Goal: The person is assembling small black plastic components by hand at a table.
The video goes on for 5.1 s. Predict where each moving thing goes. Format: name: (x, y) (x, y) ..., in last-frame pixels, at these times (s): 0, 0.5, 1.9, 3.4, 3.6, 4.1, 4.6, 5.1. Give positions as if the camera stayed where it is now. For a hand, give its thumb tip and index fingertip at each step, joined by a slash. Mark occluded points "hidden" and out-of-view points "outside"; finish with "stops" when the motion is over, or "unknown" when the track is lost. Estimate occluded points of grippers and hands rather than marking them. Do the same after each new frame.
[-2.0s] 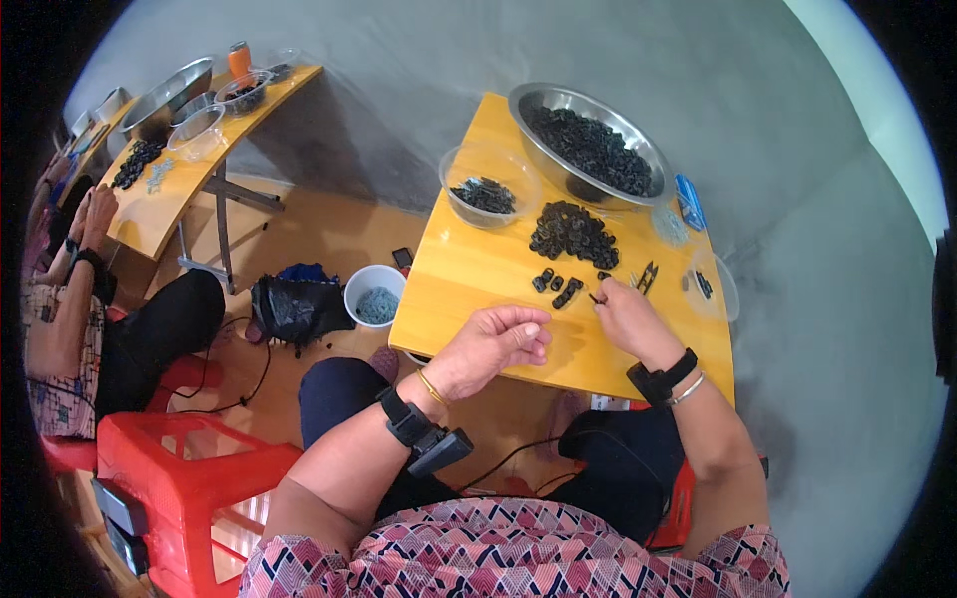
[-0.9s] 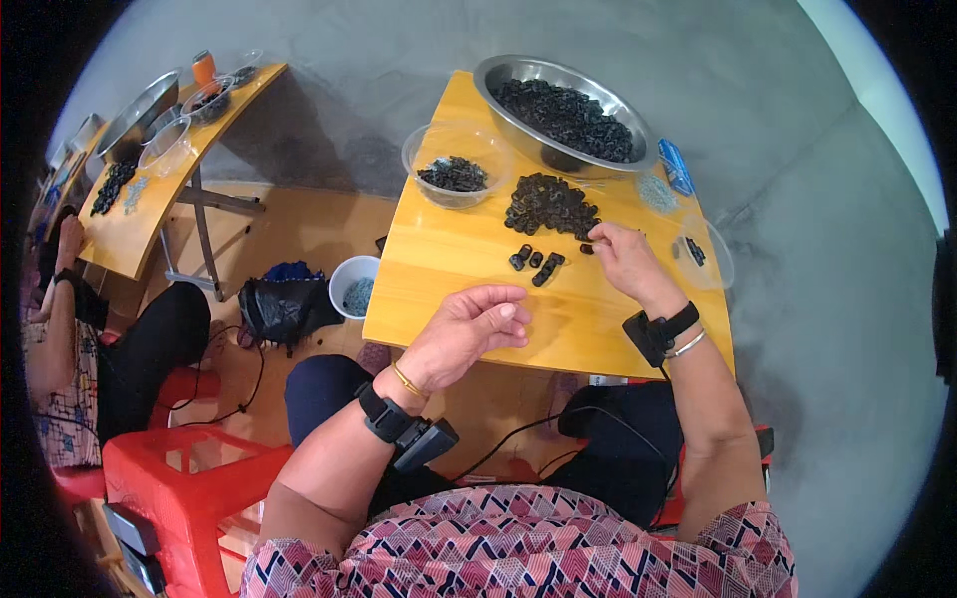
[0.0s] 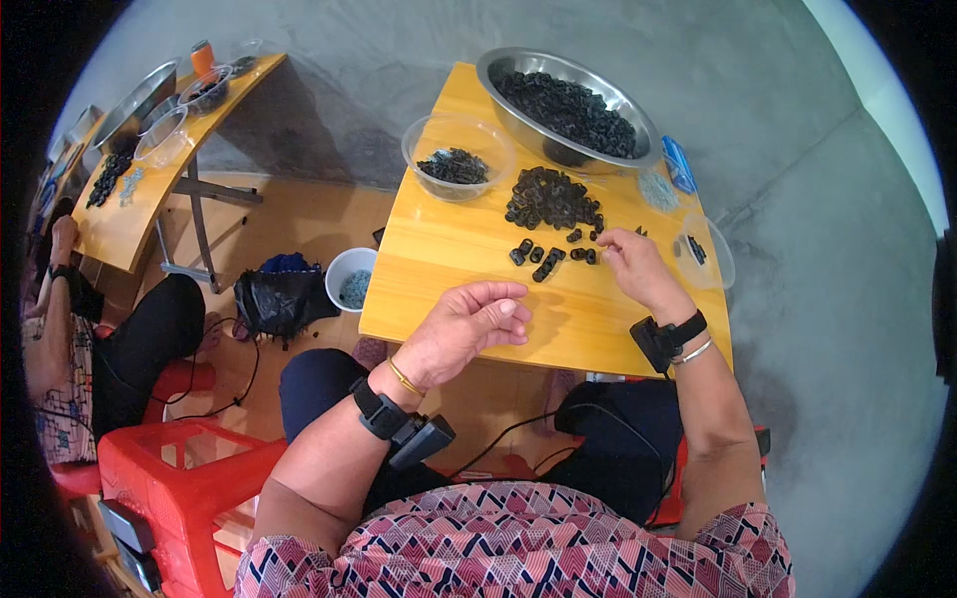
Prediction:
black plastic housing: (540, 274) (540, 274) (530, 265) (569, 402) (552, 397) (520, 364) (508, 336) (523, 348)
small black plastic plunger: (574, 236) (573, 238) (582, 308) (599, 301) (611, 311) (604, 290) stops
left hand: (508, 304)/(525, 293) (509, 306)/(525, 298) (533, 271)/(522, 255) (550, 405)/(575, 392) (535, 404)/(556, 389) (509, 362)/(521, 359) (500, 337)/(509, 336) (512, 349)/(522, 343)
right hand: (609, 251)/(604, 243) (583, 237)/(581, 231) (584, 303)/(579, 295) (589, 288)/(584, 283) (608, 290)/(603, 287) (597, 276)/(598, 271) (604, 245)/(605, 242) (597, 263)/(598, 262)

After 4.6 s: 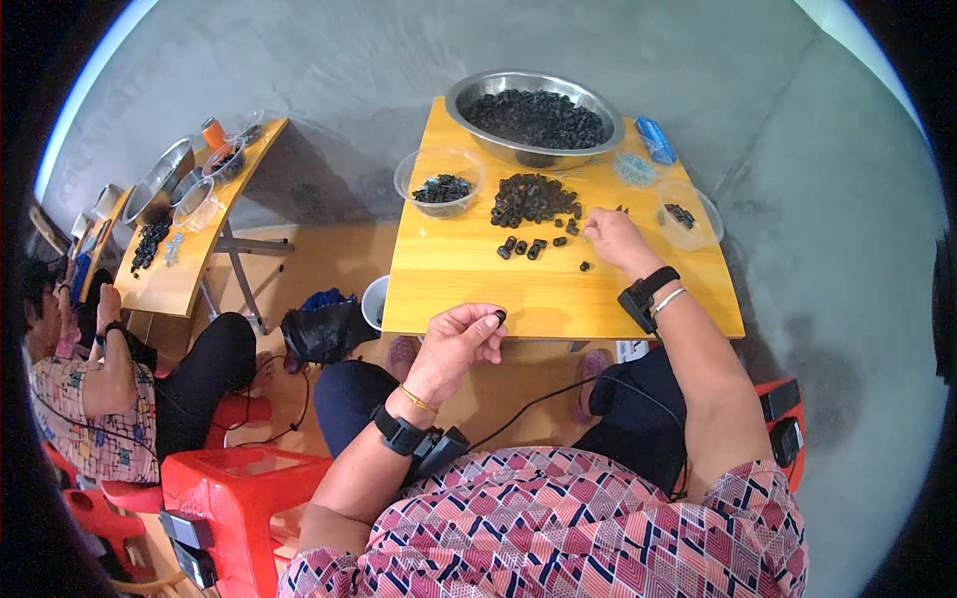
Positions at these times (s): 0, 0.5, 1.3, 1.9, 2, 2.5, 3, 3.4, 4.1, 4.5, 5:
black plastic housing: (499, 315) (512, 322) (532, 334) (524, 337) (521, 331) (511, 330) (514, 330) (533, 348) (537, 353) (539, 360) (536, 347)
small black plastic plunger: (585, 266) (585, 266) (585, 266) (585, 266) (585, 266) (585, 261) (564, 287) (558, 341) (546, 351) (544, 360) (546, 349)
small metal spring: hidden (573, 238) (537, 333) (523, 335) hidden hidden hidden hidden hidden hidden hidden
left hand: (493, 318)/(503, 316) (503, 325)/(513, 320) (523, 341)/(533, 331) (514, 339)/(527, 332) (512, 334)/(525, 327) (501, 333)/(512, 329) (502, 333)/(514, 325) (519, 347)/(532, 338) (522, 348)/(539, 342) (527, 348)/(539, 324) (540, 356)/(542, 312)
right hand: (590, 229)/(592, 227) (579, 245)/(581, 244) (551, 330)/(546, 328) (577, 311)/(571, 301) (590, 292)/(587, 284) (587, 256)/(586, 248) (564, 291)/(569, 287) (566, 345)/(566, 334) (547, 360)/(555, 352) (543, 371)/(545, 352) (542, 367)/(534, 337)

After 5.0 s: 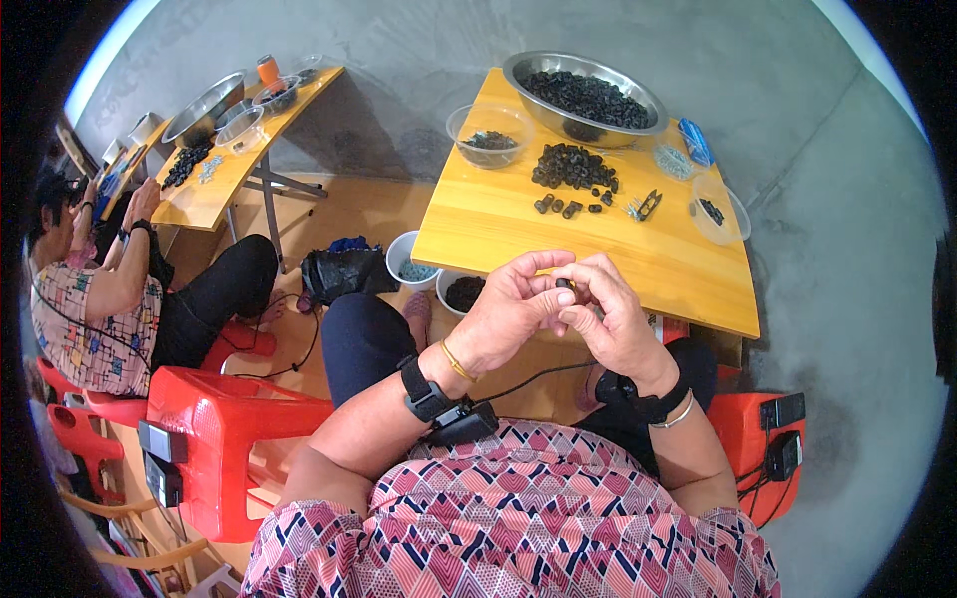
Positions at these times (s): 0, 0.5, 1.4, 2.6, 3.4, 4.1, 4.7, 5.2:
black plastic housing: (564, 286) (570, 296) hidden (573, 280) (706, 210) hidden hidden hidden
small black plastic plunger: (573, 292) (574, 301) hidden (581, 277) (707, 206) hidden hidden hidden
black plastic housing: (549, 199) (549, 199) (549, 199) (549, 199) (549, 199) (545, 198) (524, 245) (519, 244)
left hand: (566, 294)/(573, 257) (559, 279)/(566, 299) (567, 299)/(575, 309) (557, 271)/(567, 286) (511, 253)/(526, 259) (509, 243)/(525, 244) (519, 246)/(531, 255) (518, 252)/(530, 255)
right hand: (568, 305)/(564, 274) (565, 316)/(563, 279) (562, 320)/(562, 289) (590, 281)/(588, 272) (704, 226)/(707, 217) (563, 213)/(557, 199) (532, 265)/(530, 250) (604, 199)/(609, 193)

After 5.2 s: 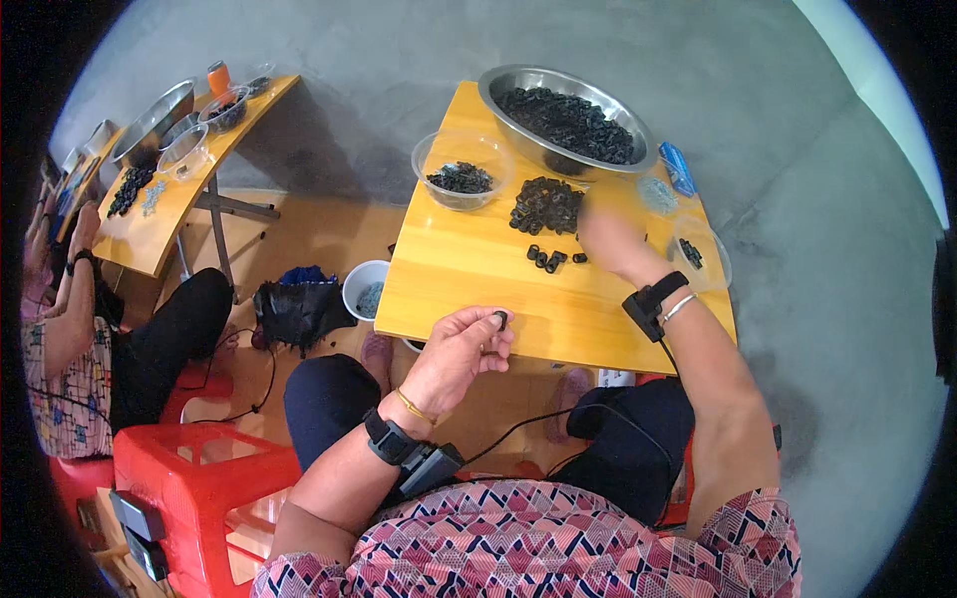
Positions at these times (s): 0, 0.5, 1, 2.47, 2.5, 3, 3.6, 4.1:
black plastic housing: (501, 318) (514, 327) (544, 371) (517, 333) (518, 333) (545, 352) (571, 377) (560, 374)
small black plastic plunger: (575, 254) (569, 270) (576, 355) (573, 278) stops
small metal spring: hidden hidden hidden hidden hidden (613, 294) (576, 356) (560, 359)
left hand: (496, 318)/(509, 319) (509, 327)/(523, 317) (527, 350)/(547, 338) (499, 334)/(512, 327) (499, 334)/(513, 327) (526, 344)/(540, 333) (549, 359)/(561, 348) (546, 361)/(554, 354)
right hand: (585, 241)/(591, 234) (570, 282)/(564, 267) (579, 363)/(574, 340) (611, 255)/(611, 252) (609, 257)/(609, 253) (625, 294)/(619, 289) (585, 352)/(583, 347) (569, 359)/(567, 351)

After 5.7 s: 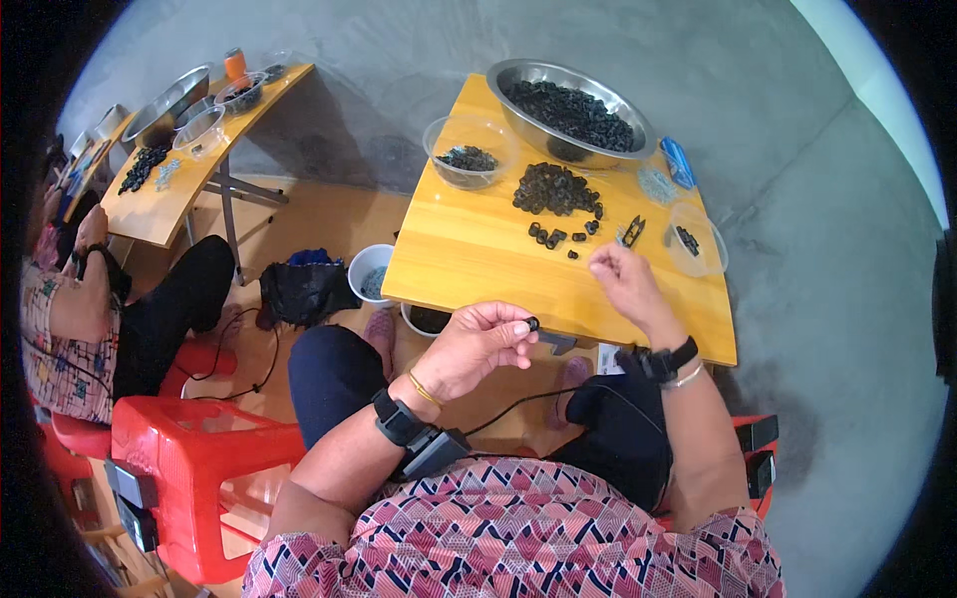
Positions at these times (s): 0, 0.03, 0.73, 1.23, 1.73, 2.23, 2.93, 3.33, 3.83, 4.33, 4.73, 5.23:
black plastic housing: (531, 323) (531, 323) (527, 310) (535, 299) (543, 309) (546, 319) (547, 321) (555, 325) stops
small black plastic plunger: (573, 254) (573, 254) (575, 268) (548, 306) (562, 312) (554, 323) (552, 333) (558, 337) stops
left hand: (523, 325)/(532, 322) (522, 323)/(531, 320) (519, 312)/(527, 309) (530, 305)/(537, 295) (536, 314)/(545, 305) (536, 319)/(547, 311) (538, 319)/(550, 310) (544, 317)/(557, 305) (540, 317)/(555, 324) (549, 330)/(556, 340) (543, 322)/(551, 334) (544, 318)/(552, 330)
right hand: (591, 268)/(592, 264) (598, 260)/(600, 257) (576, 265)/(577, 263) (549, 309)/(551, 302) (570, 313)/(571, 304) (560, 327)/(563, 316) (552, 341)/(560, 330) (558, 345)/(551, 308) (559, 345)/(552, 315) (560, 354)/(555, 325) (559, 349)/(554, 318) (562, 343)/(562, 314)

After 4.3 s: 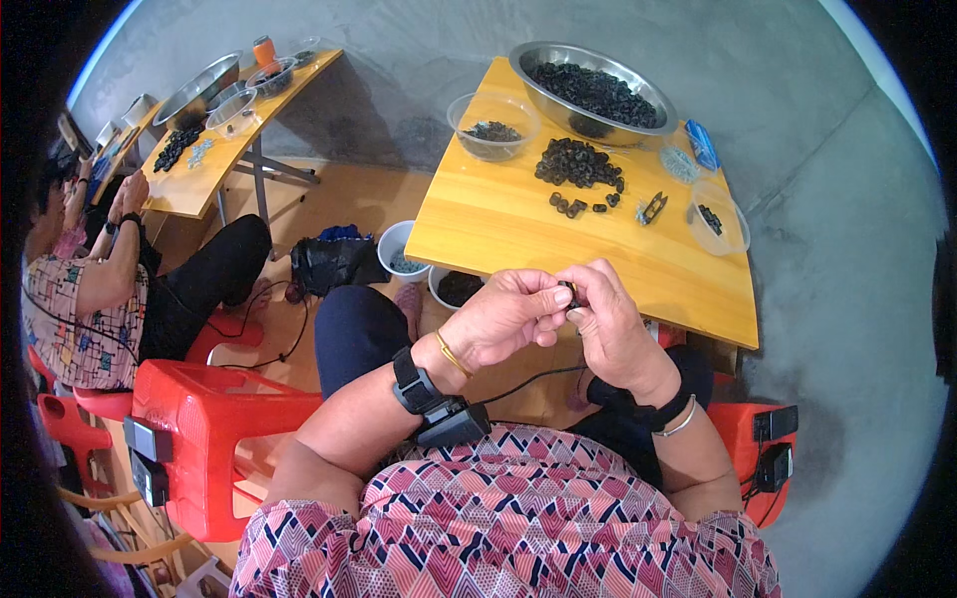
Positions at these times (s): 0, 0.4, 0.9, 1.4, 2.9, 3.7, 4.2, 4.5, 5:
black plastic housing: (567, 290) (567, 288) (571, 289) (571, 289) (565, 263) hidden hidden hidden (558, 242)
small black plastic plunger: (573, 300) (574, 299) (576, 297) (578, 293) hidden hidden hidden hidden (563, 245)
left hand: (563, 289)/(570, 299) (558, 282)/(566, 294) (560, 279)/(567, 291) (555, 276)/(565, 292) (562, 269)/(558, 267) (559, 270)/(553, 271) (558, 269)/(553, 270) (552, 269)/(549, 272) (546, 235)/(553, 249)
right hand: (573, 314)/(568, 283) (574, 310)/(568, 278) (577, 304)/(576, 273) (578, 302)/(575, 280) (569, 274)/(568, 251) (571, 245)/(568, 241) (570, 250)/(568, 246) (567, 247)/(565, 243) (564, 254)/(569, 236)

